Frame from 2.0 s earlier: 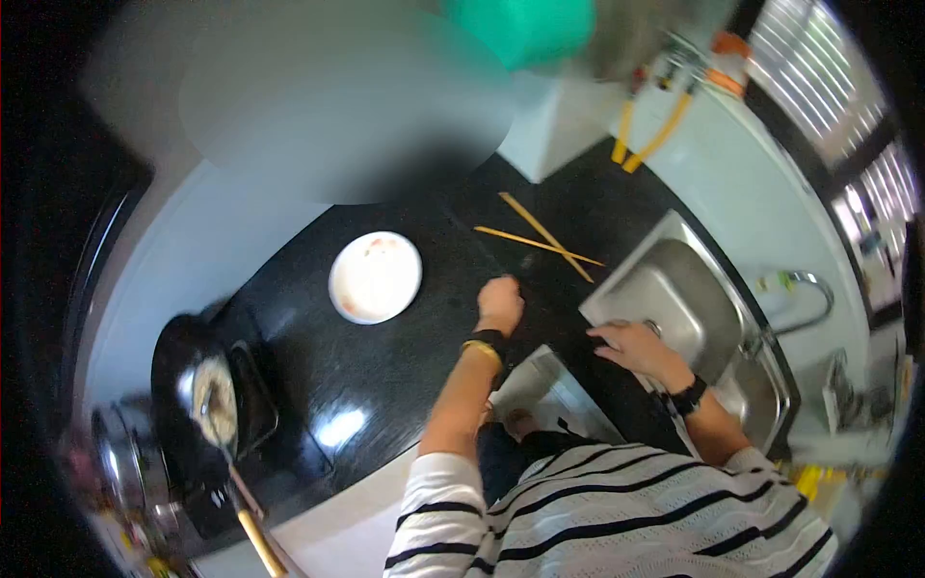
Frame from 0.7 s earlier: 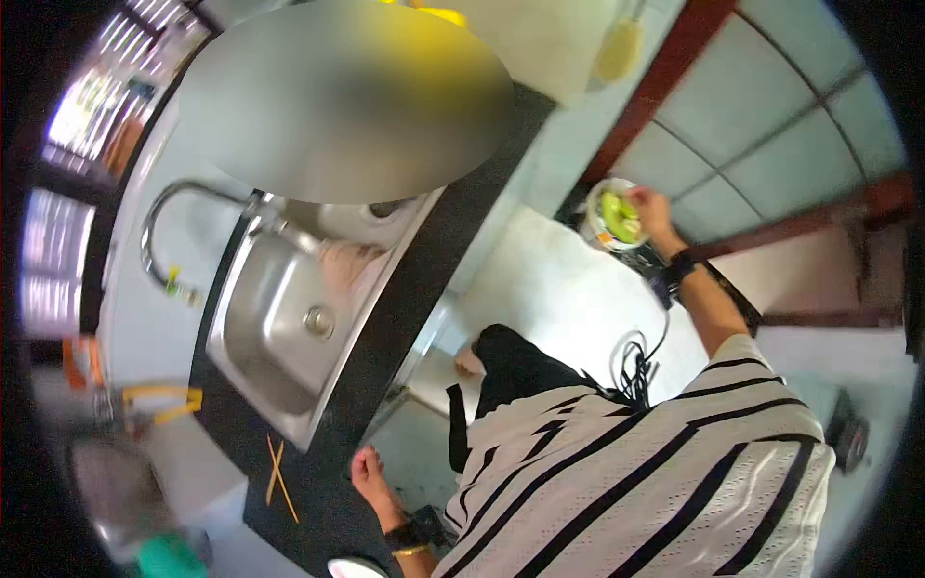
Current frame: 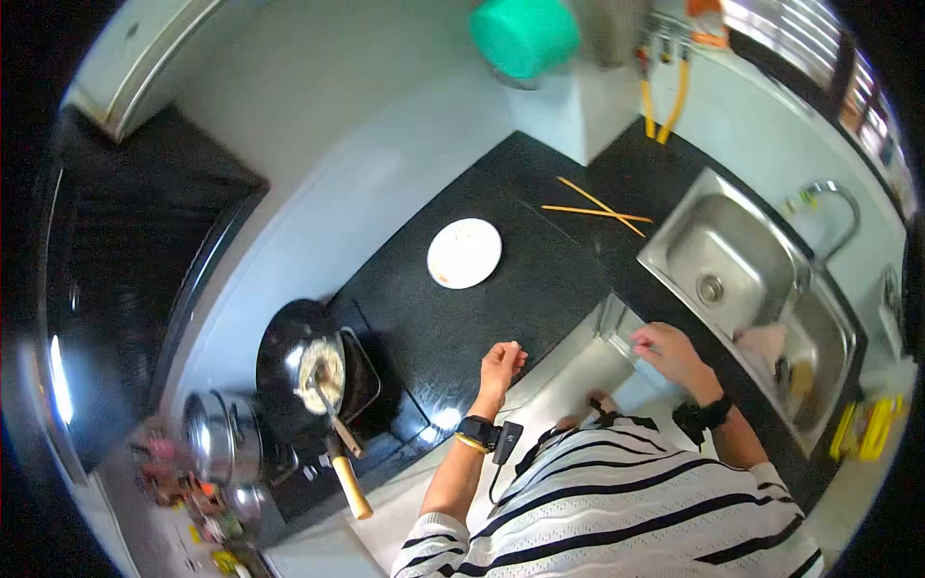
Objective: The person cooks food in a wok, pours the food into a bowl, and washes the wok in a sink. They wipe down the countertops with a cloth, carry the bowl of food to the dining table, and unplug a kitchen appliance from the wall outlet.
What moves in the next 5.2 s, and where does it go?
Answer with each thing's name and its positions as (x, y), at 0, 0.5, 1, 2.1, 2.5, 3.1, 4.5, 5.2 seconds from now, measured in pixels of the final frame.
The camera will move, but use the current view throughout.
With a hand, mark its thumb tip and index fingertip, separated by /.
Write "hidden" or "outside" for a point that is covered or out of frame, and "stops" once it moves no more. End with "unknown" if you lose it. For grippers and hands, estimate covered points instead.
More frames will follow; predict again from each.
white floral dish: (464, 253) (464, 253) (456, 278) stops
metal spatula with brown handle: (330, 410) (330, 410) (330, 410) (316, 398) (285, 345) (302, 334) (299, 385) (344, 385)
left hand: (514, 339)/(519, 347) (457, 427)/(462, 425) (391, 490)/(396, 487) (369, 514)/(374, 512) (349, 499)/(360, 493) (343, 491)/(357, 482) (359, 502)/(370, 493) (450, 556)/(458, 556)
right hand: (642, 343)/(640, 333) (488, 253)/(491, 258) (483, 281)/(488, 283) (347, 433)/(336, 431) (255, 360)/(261, 351) (258, 334)/(267, 331) (284, 415)/(283, 412) (378, 422)/(354, 423)

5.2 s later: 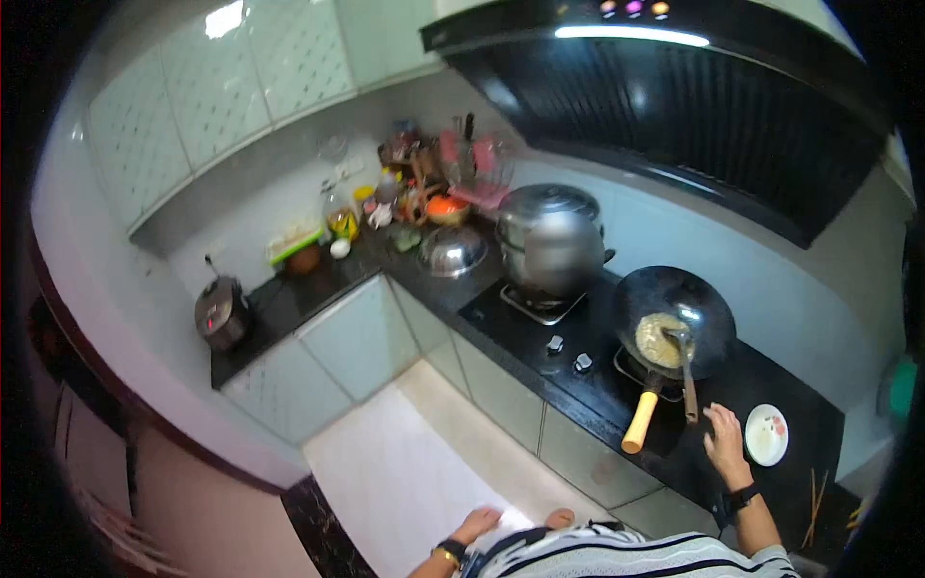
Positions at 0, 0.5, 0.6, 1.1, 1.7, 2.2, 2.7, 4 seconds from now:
pink cleaning cloth: hidden hidden hidden hidden hidden hidden (563, 550) (357, 249)
left hand: (499, 513)/(497, 519) (395, 573)/(386, 576) (394, 562)/(387, 566) (497, 518)/(492, 518) (476, 552)/(469, 543) (418, 576)/(412, 573) (328, 490)/(330, 487) (323, 249)/(327, 253)
right hand: (711, 433)/(711, 413) (765, 547)/(772, 537) (754, 552)/(761, 540) outside unknown

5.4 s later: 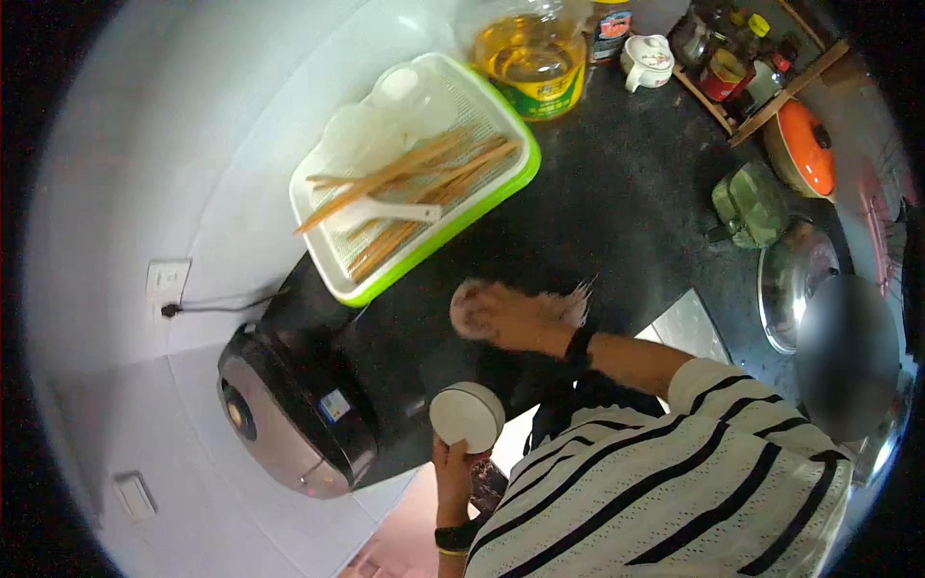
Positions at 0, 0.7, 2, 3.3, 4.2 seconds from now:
pink cleaning cloth: (484, 309) (353, 364) (658, 396) (853, 330) (810, 285)
small white bowl: (467, 418) (423, 518) (462, 333) (494, 285) (494, 285)
domed steel lid with black handle: (798, 282) (798, 282) (798, 282) (790, 288) (696, 279)
left hand: (462, 437)/(455, 415) (427, 529)/(417, 512) (458, 351)/(458, 333) (831, 297)/(825, 285) (837, 345)/(817, 340)
right hand: (493, 326)/(472, 308) (363, 373)/(342, 367) (657, 414)/(649, 399) (842, 334)/(859, 335) (803, 298)/(813, 274)

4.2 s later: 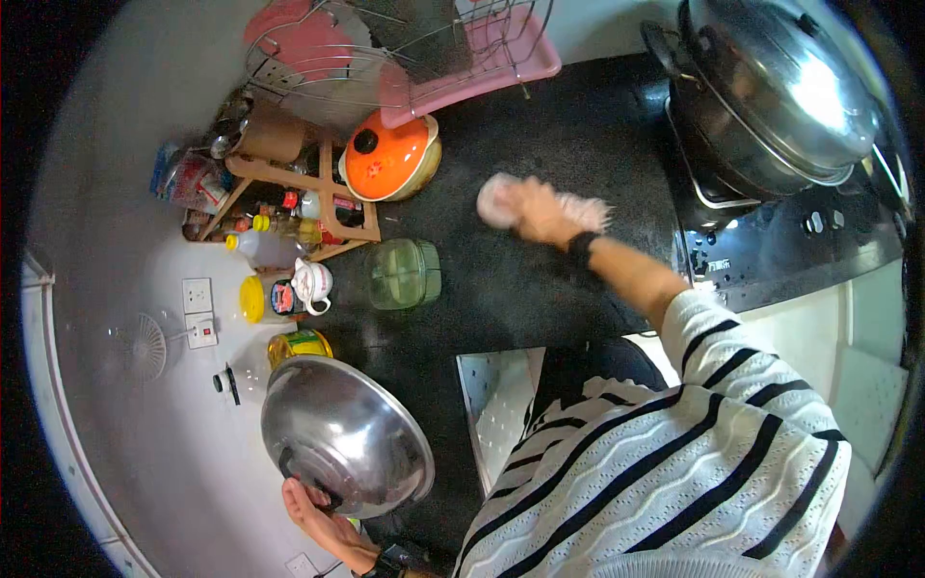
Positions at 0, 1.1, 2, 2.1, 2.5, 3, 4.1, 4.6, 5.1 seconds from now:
pink cleaning cloth: (513, 202) (484, 317) (546, 251) (543, 252) (545, 251) (544, 250) (379, 296) (583, 297) (784, 225)
domed steel lid with black handle: (347, 436) (416, 406) (411, 392) (411, 392) (411, 392) (411, 392) (421, 396) (386, 385) (506, 296)
green seasoning box: (405, 273) (405, 273) (405, 272) (400, 274) (243, 264) (219, 168) hidden hidden hidden
left hand: (291, 475)/(299, 473) (365, 413)/(366, 413) (400, 306)/(410, 319) (395, 305)/(407, 319) (222, 325)/(238, 332) (182, 192)/(191, 196) (359, 418)/(356, 420) (347, 416)/(358, 424) (484, 311)/(477, 313)
right hand: (524, 218)/(500, 196) (497, 327)/(471, 321) (563, 265)/(550, 242) (561, 268)/(549, 244) (559, 271)/(549, 244) (560, 270)/(549, 244) (398, 298)/(380, 300) (600, 315)/(579, 301) (781, 245)/(797, 232)

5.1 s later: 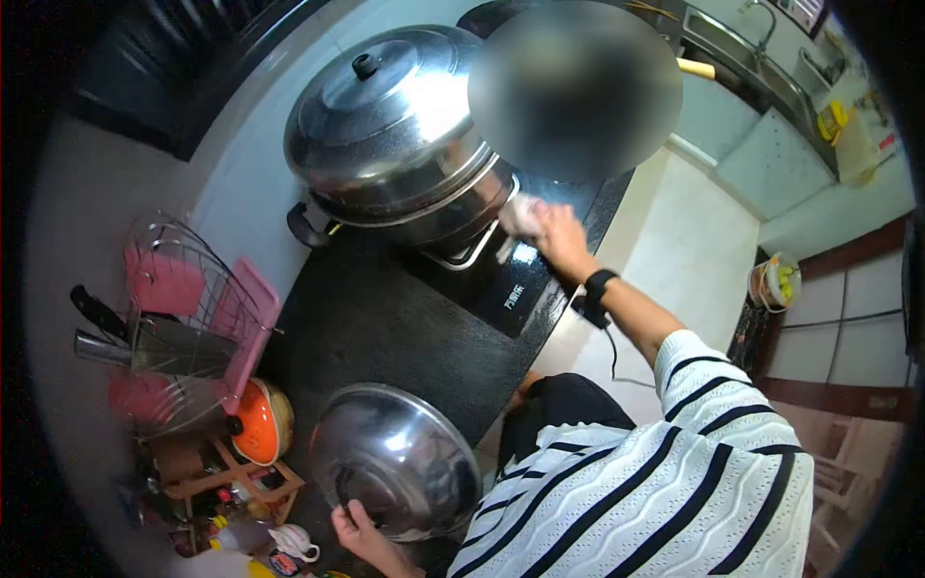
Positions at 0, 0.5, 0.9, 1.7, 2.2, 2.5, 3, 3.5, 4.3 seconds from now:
pink cleaning cloth: (522, 217) (512, 265) (621, 146) (480, 105) (510, 117) (566, 121) (634, 106) (587, 107) (532, 248)
domed steel lid with black handle: (395, 462) (401, 438) (443, 426) (504, 443) (487, 405) (496, 397) (500, 384) (497, 391) (504, 432)
left hand: (353, 500)/(354, 502) (371, 458)/(369, 467) (439, 424)/(424, 438) (528, 422)/(529, 436) (522, 377)/(500, 399) (531, 364)/(505, 390) (539, 326)/(512, 361) (527, 344)/(499, 378) (511, 416)/(524, 429)
right hand: (535, 232)/(538, 207) (531, 278)/(519, 250) (626, 166)/(628, 144) (499, 121)/(497, 115) (523, 134)/(521, 132) (590, 126)/(584, 127) (630, 119)/(623, 103) (589, 108)/(576, 96) (534, 266)/(521, 254)

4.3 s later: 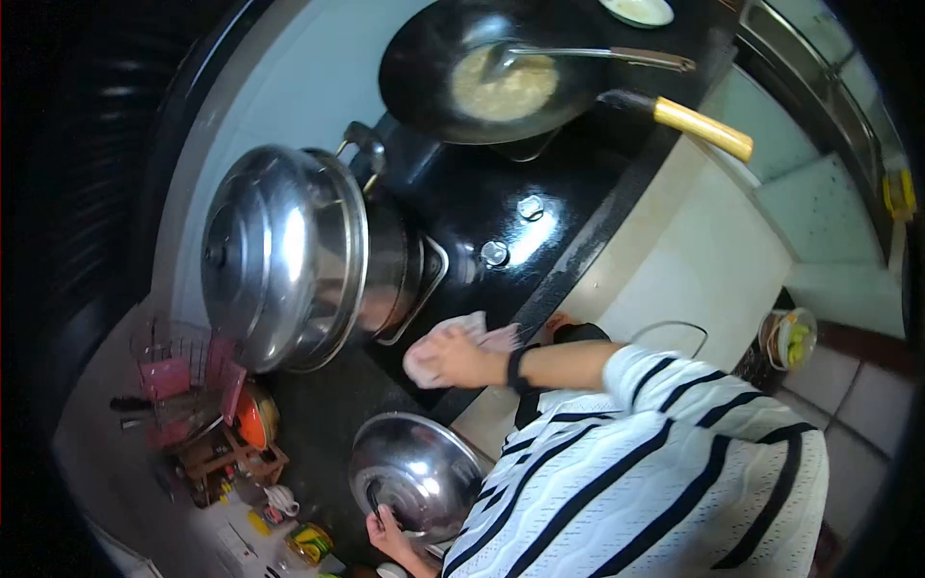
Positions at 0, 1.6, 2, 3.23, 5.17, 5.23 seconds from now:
pink cleaning cloth: (442, 351) hidden (771, 47) (751, 68) hidden (888, 225)
domed steel lid with black handle: (415, 477) hidden hidden (787, 263) hidden (834, 75)

